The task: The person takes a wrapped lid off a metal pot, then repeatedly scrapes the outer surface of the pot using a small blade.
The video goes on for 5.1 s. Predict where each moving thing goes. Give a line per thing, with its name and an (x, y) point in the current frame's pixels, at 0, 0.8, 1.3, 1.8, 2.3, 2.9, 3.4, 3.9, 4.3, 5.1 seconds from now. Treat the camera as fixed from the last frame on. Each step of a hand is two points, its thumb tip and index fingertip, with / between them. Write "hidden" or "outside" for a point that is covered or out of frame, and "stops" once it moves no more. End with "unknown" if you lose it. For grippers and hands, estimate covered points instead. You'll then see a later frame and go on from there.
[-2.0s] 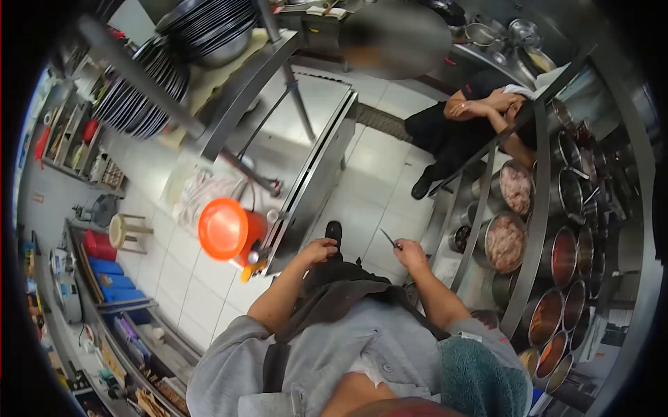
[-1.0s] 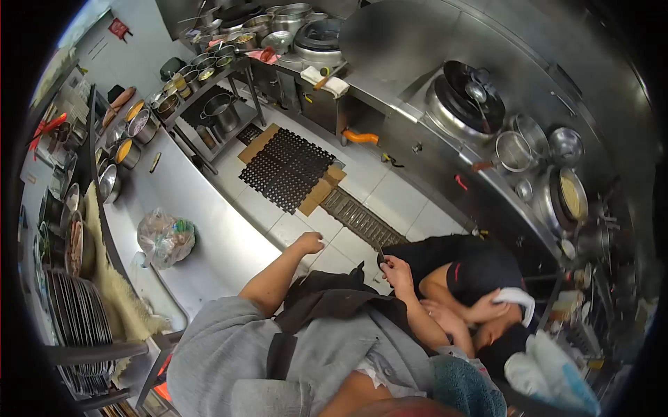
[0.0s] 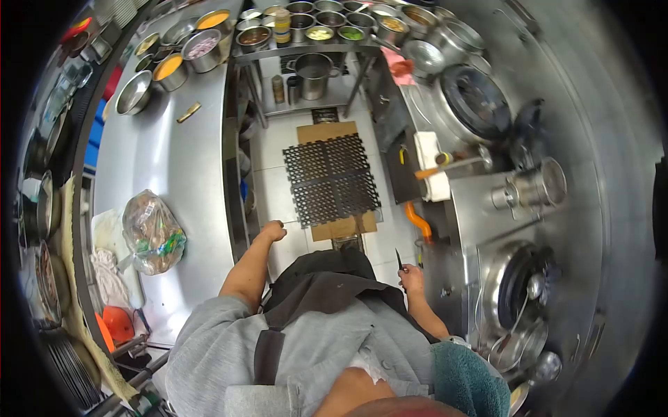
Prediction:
small black-handled knife: (400, 263) (350, 118) (288, 120) (290, 108) (281, 114) hidden hidden (256, 159) (251, 168) (256, 178)
steel pot topped with blue plastic basin: hidden hidden hidden hidden hidden hidden (244, 201) (244, 207) (255, 199) (310, 170)
left hand: (283, 233)/(281, 231) (302, 194)/(296, 192) (278, 197)/(277, 198) (307, 158)/(307, 162) (278, 194)/(277, 187) (243, 207)/(242, 211) (232, 221)/(230, 227) (228, 219)/(224, 221) (276, 209)/(271, 214) (311, 179)/(307, 180)
right hand: (401, 273)/(403, 266) (354, 122)/(354, 120) (291, 123)/(293, 123) (293, 108)/(297, 107) (278, 117)/(283, 119) (269, 118)/(269, 117) (264, 131)/(263, 129) (265, 156)/(265, 153) (259, 166)/(259, 163) (259, 177)/(256, 176)

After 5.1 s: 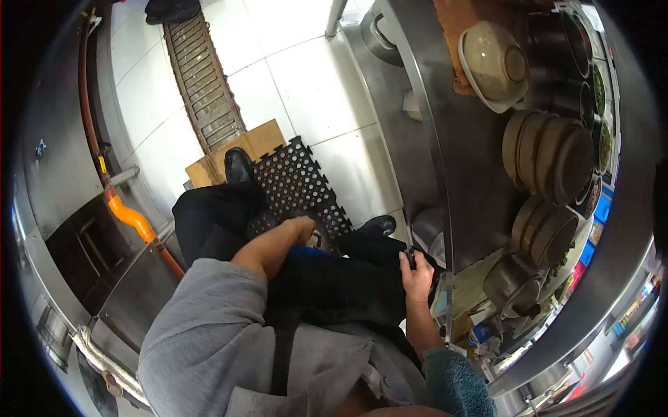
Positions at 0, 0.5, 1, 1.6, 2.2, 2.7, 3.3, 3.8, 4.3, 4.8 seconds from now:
small black-handled knife: (410, 250) (420, 232) (410, 246) (409, 249) (406, 247) (409, 243) (402, 265) (396, 227) (398, 220) (397, 241)
tall metal pot: (382, 38) (382, 38) (382, 38) (382, 38) (382, 38) (382, 38) (382, 38) (380, 53) (330, 131) (302, 184)
round plastic-wrapped lid: hidden hidden hidden hidden hidden hidden hidden hidden (330, 123) (317, 144)
left hand: (301, 241)/(308, 234) (355, 189)/(357, 184) unknown
right hand: (404, 254)/(410, 254) (414, 245)/(423, 242) (405, 254)/(412, 252) (404, 255)/(413, 252) (402, 255)/(411, 252) (402, 252)/(411, 247) (397, 269)/(415, 260) (389, 236)/(408, 217) (390, 237)/(408, 217) (391, 253)/(409, 233)

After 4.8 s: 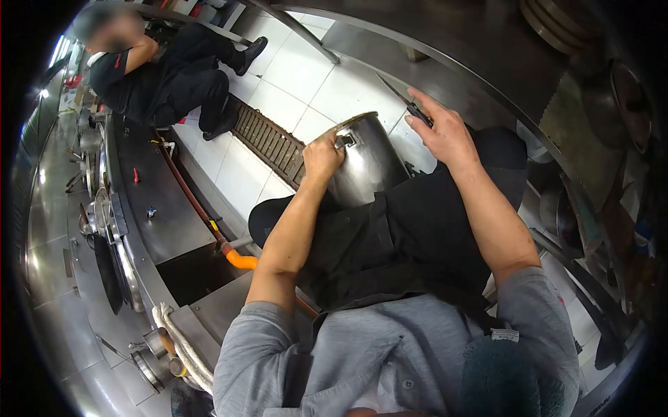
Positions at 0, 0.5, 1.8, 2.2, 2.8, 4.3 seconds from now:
small black-handled knife: (407, 104) (409, 104) (400, 110) (413, 117) (397, 106) (349, 141)
tall metal pot: (365, 158) (361, 153) (352, 137) (352, 137) (352, 137) (316, 126)
round plastic-wrapped lid: (341, 111) (357, 134) (205, 76) hidden hidden hidden
left hand: (341, 147)/(339, 135) (370, 184)/(369, 184) (173, 140)/(175, 121) unknown
right hand: (411, 118)/(414, 91) (414, 121)/(416, 96) (404, 126)/(405, 101) (410, 130)/(411, 109) (402, 126)/(405, 104) (361, 153)/(356, 138)

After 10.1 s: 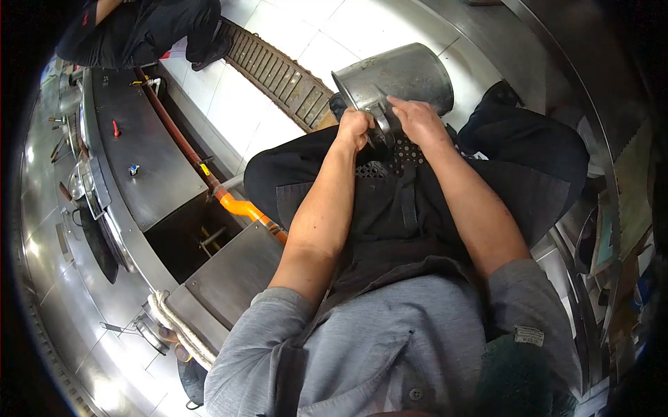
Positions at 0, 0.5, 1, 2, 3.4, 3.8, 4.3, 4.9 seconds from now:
small black-handled knife: (384, 96) (386, 95) (377, 108) (375, 109) (386, 109) (388, 109) (387, 109) (384, 103)

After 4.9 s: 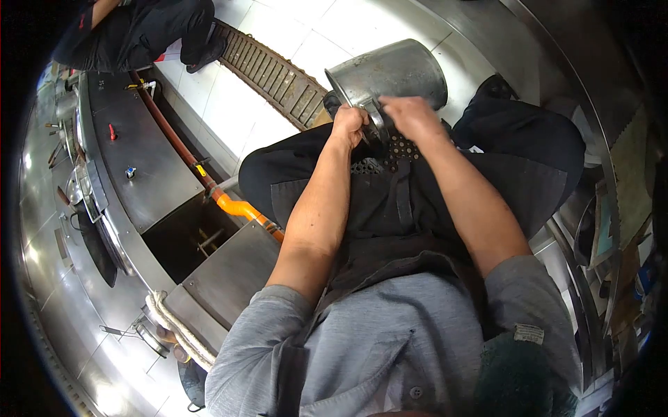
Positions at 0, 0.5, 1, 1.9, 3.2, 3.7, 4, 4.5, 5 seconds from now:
small black-handled knife: (377, 98) (384, 89) (377, 95) (389, 87) (392, 84) (378, 93) (379, 91) (394, 82) (397, 88)
left hand: (367, 118)/(367, 106) (374, 121)/(373, 114) (375, 123)/(374, 116) (365, 100)/(362, 87) (361, 107)/(357, 94) (362, 108)/(359, 94) (358, 107)/(354, 93) (345, 92)/(358, 95) (364, 111)/(364, 97)
right hand: (387, 107)/(382, 99) (395, 100)/(390, 90) (390, 104)/(388, 97) (398, 95)/(393, 85) (400, 95)/(394, 85) (392, 107)/(386, 98) (396, 103)/(390, 93) (404, 93)/(399, 87) (407, 100)/(403, 89)

